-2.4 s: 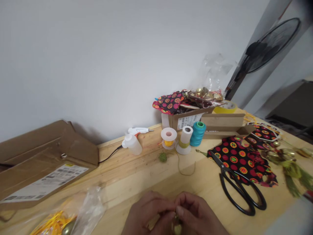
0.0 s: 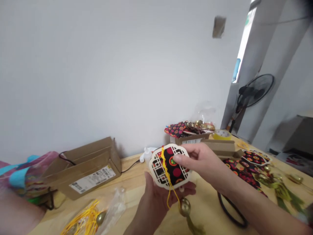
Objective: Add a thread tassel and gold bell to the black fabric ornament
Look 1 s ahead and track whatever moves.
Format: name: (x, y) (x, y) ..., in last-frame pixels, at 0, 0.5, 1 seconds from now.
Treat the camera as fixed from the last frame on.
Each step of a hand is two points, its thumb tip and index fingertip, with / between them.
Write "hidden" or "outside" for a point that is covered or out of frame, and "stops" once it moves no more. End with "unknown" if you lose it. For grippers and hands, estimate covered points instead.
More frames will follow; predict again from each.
black patterned fabric ornament with cord, bell and tassel: (170, 167) (181, 149) (178, 211)
left hand: (152, 167)/(182, 168) (173, 177)/(179, 178) (168, 102)/(182, 96)
right hand: (173, 157)/(167, 160) (191, 143)/(181, 144) (178, 196)/(171, 197)

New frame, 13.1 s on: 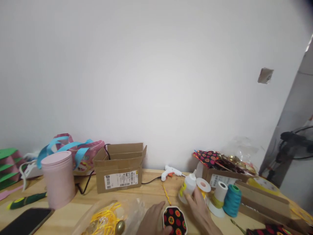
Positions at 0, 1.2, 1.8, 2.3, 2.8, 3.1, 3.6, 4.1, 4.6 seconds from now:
black patterned fabric ornament with cord, bell and tassel: (174, 221) (179, 224) (178, 223) (181, 230) stops
white glue bottle with yellow label: (188, 187) (202, 185) (198, 191) (193, 195) (195, 193) (194, 194) (193, 195) (194, 194) (191, 195)
left hand: (170, 228)/(167, 203) (175, 213)/(174, 218) outside/(173, 204) outside/(176, 208) outside/(178, 210) (179, 229)/(182, 223) (176, 218)/(181, 226) (174, 213)/(181, 220) (170, 210)/(173, 217)
right hand: (184, 189)/(183, 182) (204, 184)/(200, 183) (199, 186)/(196, 183) (188, 195)/(190, 187) (195, 188)/(191, 187) (195, 189)/(192, 187) (193, 194)/(191, 182) (195, 192)/(191, 186) (185, 202)/(190, 181)

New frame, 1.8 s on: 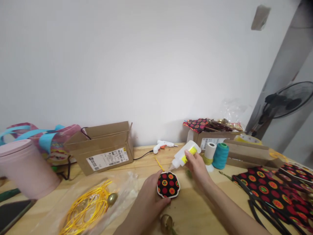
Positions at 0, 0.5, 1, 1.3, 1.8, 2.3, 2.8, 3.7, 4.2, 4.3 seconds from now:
white glue bottle with yellow label: (185, 154) (180, 159) (183, 156) (181, 157) (180, 158) (180, 157) (178, 158) (183, 152) stops
left hand: (167, 199)/(162, 171) (170, 209)/(166, 173) (171, 209)/(167, 175) (168, 189)/(171, 184) (164, 181)/(170, 186) (162, 177)/(169, 182) (158, 176)/(161, 181) (160, 177)/(160, 180) (156, 172)/(160, 179) (158, 174)/(160, 180)
right hand: (185, 149)/(183, 148) (175, 160)/(178, 152) (182, 152)/(179, 152) (182, 152)/(179, 152) (180, 156)/(178, 147) (181, 154)/(178, 151) (171, 165)/(176, 147) (182, 154)/(183, 143) stops

